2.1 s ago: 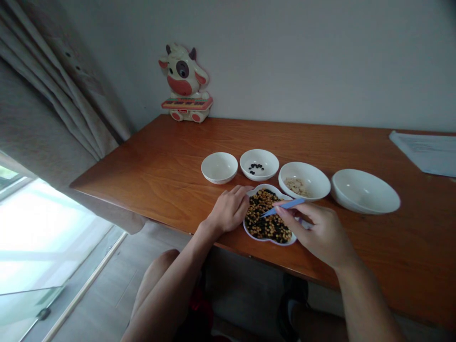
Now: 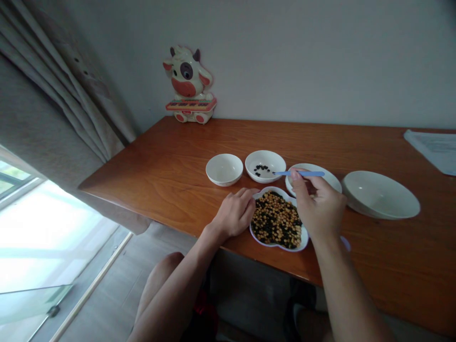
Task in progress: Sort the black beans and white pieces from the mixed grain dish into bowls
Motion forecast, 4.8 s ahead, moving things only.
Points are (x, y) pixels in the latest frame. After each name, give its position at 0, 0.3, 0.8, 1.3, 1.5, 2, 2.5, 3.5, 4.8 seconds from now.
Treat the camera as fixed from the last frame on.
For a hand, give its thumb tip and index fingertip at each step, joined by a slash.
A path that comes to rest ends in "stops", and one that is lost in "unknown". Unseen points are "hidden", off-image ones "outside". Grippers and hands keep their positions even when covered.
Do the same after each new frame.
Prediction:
blue plastic tweezers: (299, 174) (304, 174) (296, 195) (282, 201) (279, 201) (278, 200) (279, 201) (276, 206) (274, 206)
left hand: (255, 201)/(262, 193) (256, 200)/(262, 192) (256, 201)/(263, 195) (255, 201)/(263, 194) (256, 201)/(262, 194) (256, 201)/(263, 194) (255, 201)/(262, 194) (268, 255)/(267, 192) (268, 249)/(266, 189)
right hand: (294, 176)/(291, 172) (297, 176)/(294, 172) (292, 198)/(286, 193) (276, 205)/(272, 201) (275, 204)/(271, 202) (274, 205)/(269, 201) (275, 205)/(270, 202) (272, 210)/(266, 205) (274, 209)/(266, 205)

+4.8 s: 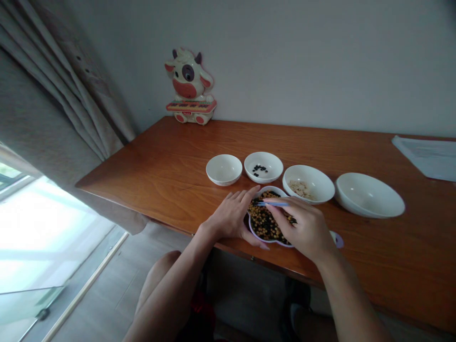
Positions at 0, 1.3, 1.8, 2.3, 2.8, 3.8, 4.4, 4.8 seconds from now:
blue plastic tweezers: (272, 204) (307, 184) (317, 188) (312, 191) (301, 193) (281, 204) (281, 204) (293, 193)
left hand: (265, 246)/(264, 189) (266, 248)/(266, 189) (264, 247)/(260, 186) (262, 242)/(258, 184) (262, 238)/(257, 186) stops
right hand: (271, 207)/(264, 203) (301, 187)/(299, 181) (309, 190)/(305, 184) (304, 195)/(299, 188) (294, 198)/(290, 192) (277, 208)/(273, 204) (278, 208)/(273, 204) (289, 195)/(284, 193)

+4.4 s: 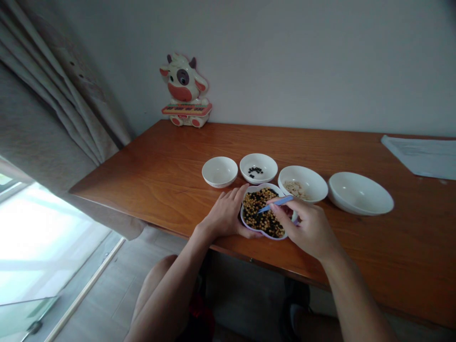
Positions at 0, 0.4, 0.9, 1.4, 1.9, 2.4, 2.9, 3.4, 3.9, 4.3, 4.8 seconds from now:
blue plastic tweezers: (276, 204) (286, 193) (286, 178) (329, 180) (350, 196) (320, 203) (304, 185) (307, 180) (351, 190) (347, 197) (321, 201)
white bowl with white pieces: (303, 184) (303, 184) (303, 184) (303, 184) (303, 184) (303, 183) (298, 168) (293, 160) stops
large empty white bowl: (361, 194) (361, 194) (361, 194) (361, 194) (361, 194) (361, 194) (361, 194) (361, 194) (361, 192) (360, 192) (329, 192)
right hand: (272, 208)/(268, 205) (283, 195)/(279, 193) (282, 182)/(278, 175) (323, 177)/(314, 179) (343, 191)/(332, 186) (306, 202)/(305, 206) (296, 186)/(297, 179) (296, 180)/(294, 177) (339, 193)/(340, 188) (337, 197)/(339, 198) (311, 199)/(310, 199)

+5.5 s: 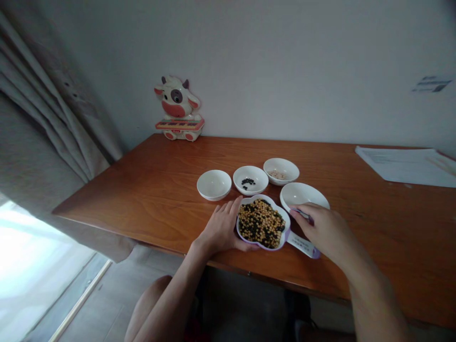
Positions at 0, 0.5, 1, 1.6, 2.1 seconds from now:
blue plastic tweezers: (304, 215) (305, 209) (357, 222) (303, 219) (293, 219)
right hand: (291, 211)/(288, 211) (300, 210)/(295, 200) (368, 215)/(330, 209) (295, 218)/(289, 215) (288, 219)/(284, 214)

